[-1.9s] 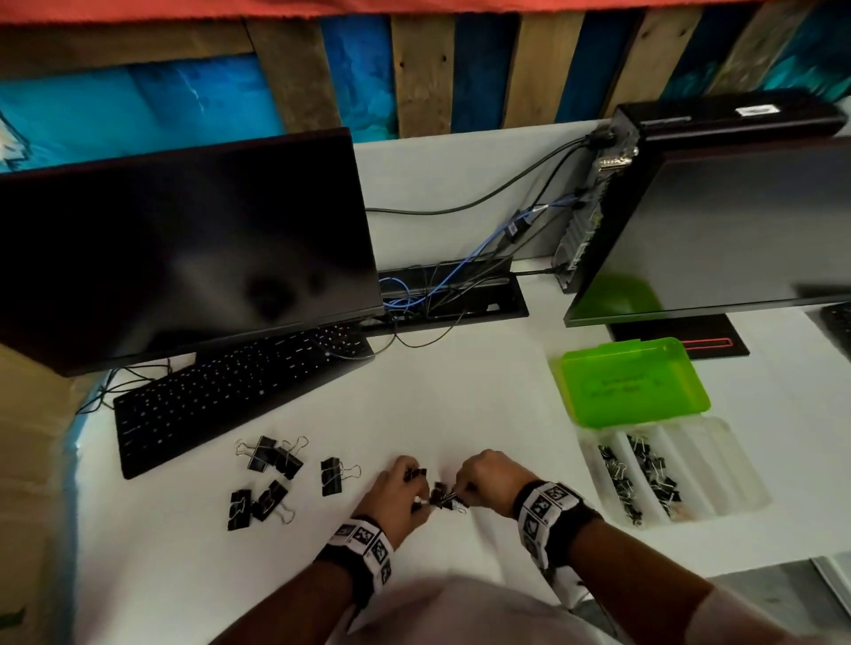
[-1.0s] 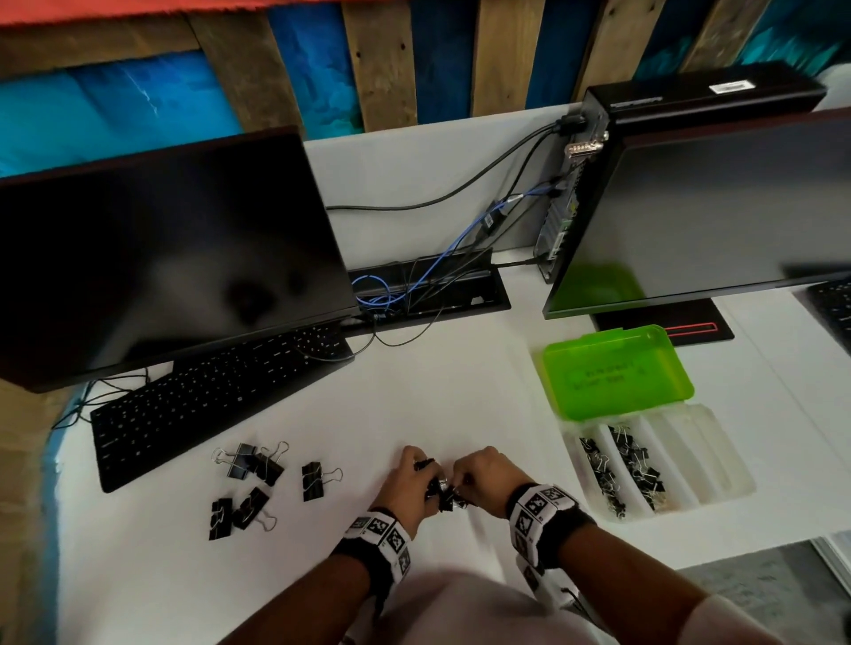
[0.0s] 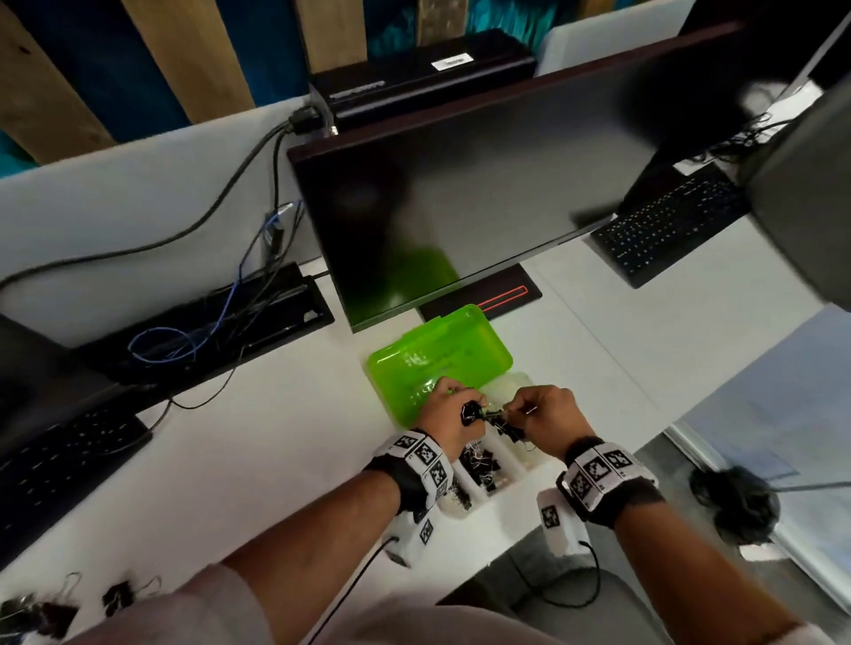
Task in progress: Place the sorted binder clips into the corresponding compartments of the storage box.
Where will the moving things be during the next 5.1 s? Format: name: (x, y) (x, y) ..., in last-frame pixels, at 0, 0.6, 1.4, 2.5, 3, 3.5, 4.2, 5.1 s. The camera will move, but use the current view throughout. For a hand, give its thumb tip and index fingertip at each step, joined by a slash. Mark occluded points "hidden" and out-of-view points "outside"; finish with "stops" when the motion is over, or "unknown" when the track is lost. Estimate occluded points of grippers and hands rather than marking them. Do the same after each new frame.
bunch of medium black binder clips: (489, 418) (503, 429) (510, 431) (501, 426) stops
single black binder clip: hidden hidden hidden (479, 375) (479, 375) (479, 375) (457, 377) hidden
left hand: (480, 423)/(484, 404) (486, 431)/(505, 394) (493, 427)/(505, 403) (447, 415)/(484, 404) (436, 408)/(462, 407) (433, 395)/(485, 355) (450, 376)/(461, 376) (313, 462)/(335, 450)
right hand: (510, 419)/(510, 423) (515, 424)/(518, 418) (509, 414)/(516, 379) (500, 389)/(491, 385) (523, 398)/(498, 390) (519, 399)/(500, 384) (522, 430)/(505, 418) (397, 445)/(367, 435)

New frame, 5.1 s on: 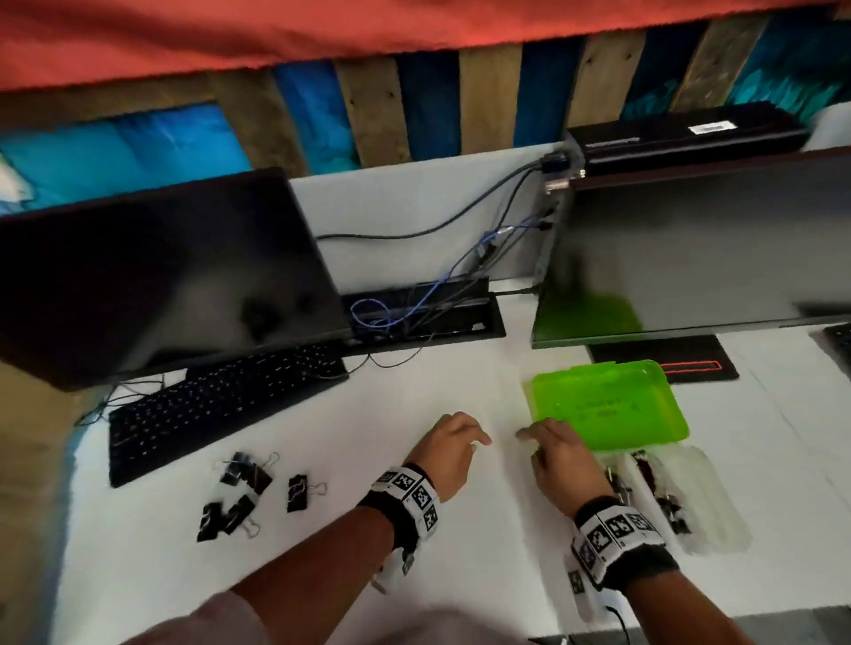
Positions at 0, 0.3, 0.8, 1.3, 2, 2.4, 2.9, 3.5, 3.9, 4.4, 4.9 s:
bunch of large black binder clips: (225, 517) (225, 517) (240, 508) (270, 480) (315, 471) (339, 496) (532, 450) (701, 465) (702, 471) (687, 460) (678, 459)
bunch of large black binder clips: (254, 476) (254, 476) (239, 474) (309, 475) (346, 506) (404, 488) (702, 446) (716, 515) (724, 512) (717, 500) (721, 503)
left hand: (469, 444)/(488, 442) (271, 525)/(277, 489) (242, 526)/(197, 455) (264, 503)/(242, 437) (307, 488)/(316, 456) (335, 478)/(341, 479) (551, 437)/(552, 431) (722, 445)/(721, 445) (718, 453)/(712, 452) (677, 436)/(686, 439) (661, 404)/(680, 398)
right hand: (544, 462)/(519, 441) (384, 476)/(372, 453) (289, 498)/(233, 471) (305, 490)/(299, 460) (354, 516)/(348, 515) (409, 476)/(399, 463) (710, 441)/(718, 430) (742, 507)/(714, 489) (749, 502)/(737, 478) (688, 491)/(689, 489) (718, 457)/(724, 469)

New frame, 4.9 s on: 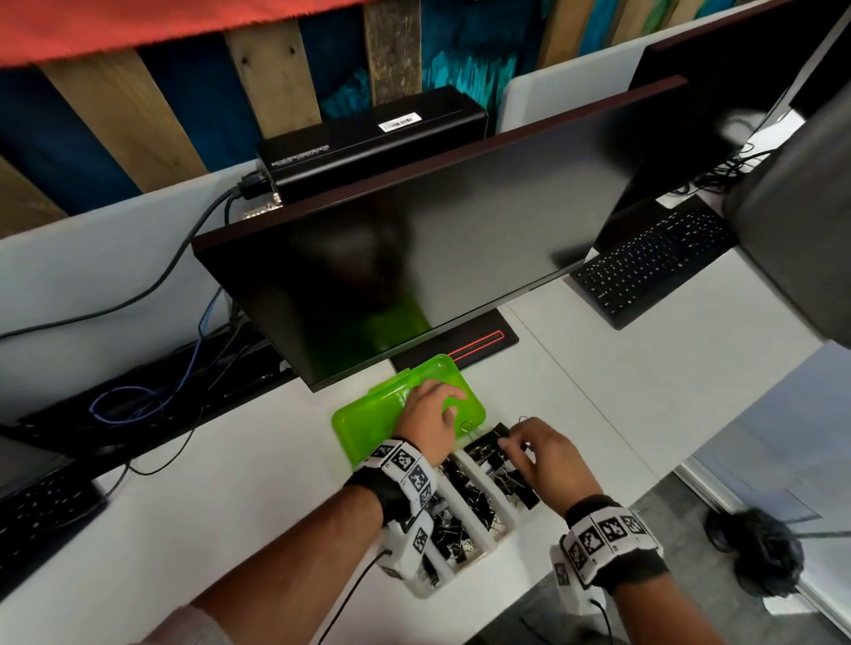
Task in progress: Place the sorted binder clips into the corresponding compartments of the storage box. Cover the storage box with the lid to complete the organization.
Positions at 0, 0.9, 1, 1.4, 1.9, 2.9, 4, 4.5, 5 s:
green hinged lid of storage box: (399, 412) (413, 420) (414, 420) (459, 459) (471, 503) (471, 457) (470, 455) (468, 452) (476, 472)
left hand: (448, 406)/(463, 394) (343, 446)/(335, 403) (344, 446)/(339, 404) (403, 524)/(414, 479) (444, 616)/(464, 562) (426, 519)/(437, 462) (423, 515)/(439, 459) (421, 510)/(437, 456) (446, 539)/(450, 477)
right hand: (502, 442)/(509, 450) (464, 478)/(478, 442) (463, 476)/(485, 440) (480, 472)/(498, 446) (539, 480)/(534, 470) (512, 492)/(517, 470) (521, 440)/(525, 462) (512, 440)/(509, 439) (523, 451)/(522, 451)

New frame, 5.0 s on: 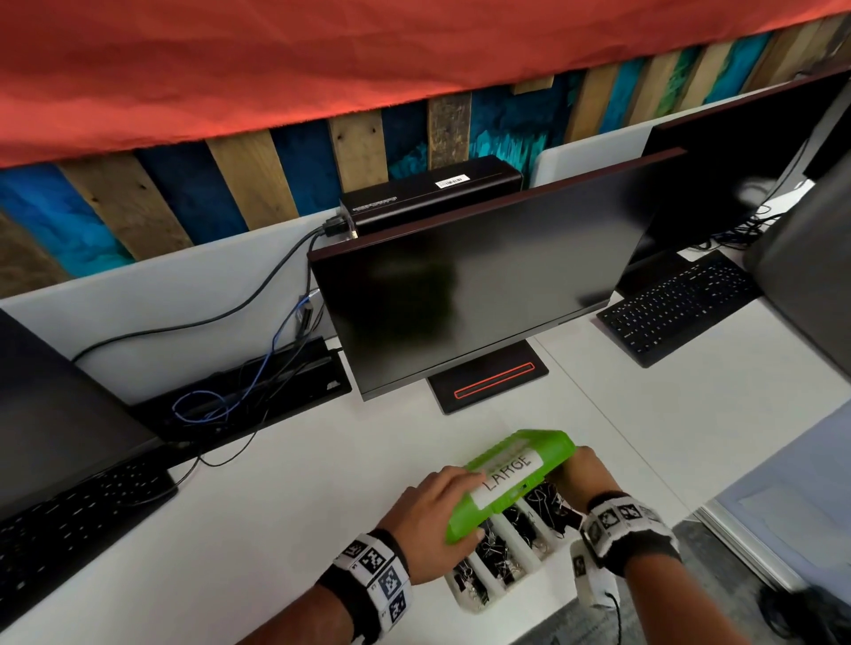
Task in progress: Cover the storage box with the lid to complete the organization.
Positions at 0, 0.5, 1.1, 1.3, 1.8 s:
green hinged lid of storage box: (509, 479) (514, 522) (464, 498) (463, 497) (467, 490)
left hand: (482, 529)/(487, 474) (500, 612)/(506, 574) (458, 561)/(461, 509) (449, 570)/(455, 526) (466, 552)/(473, 511)
right hand: (553, 470)/(552, 472) (552, 516)/(568, 480) (487, 564)/(494, 526) (491, 560)/(495, 529) (523, 577)/(501, 520)

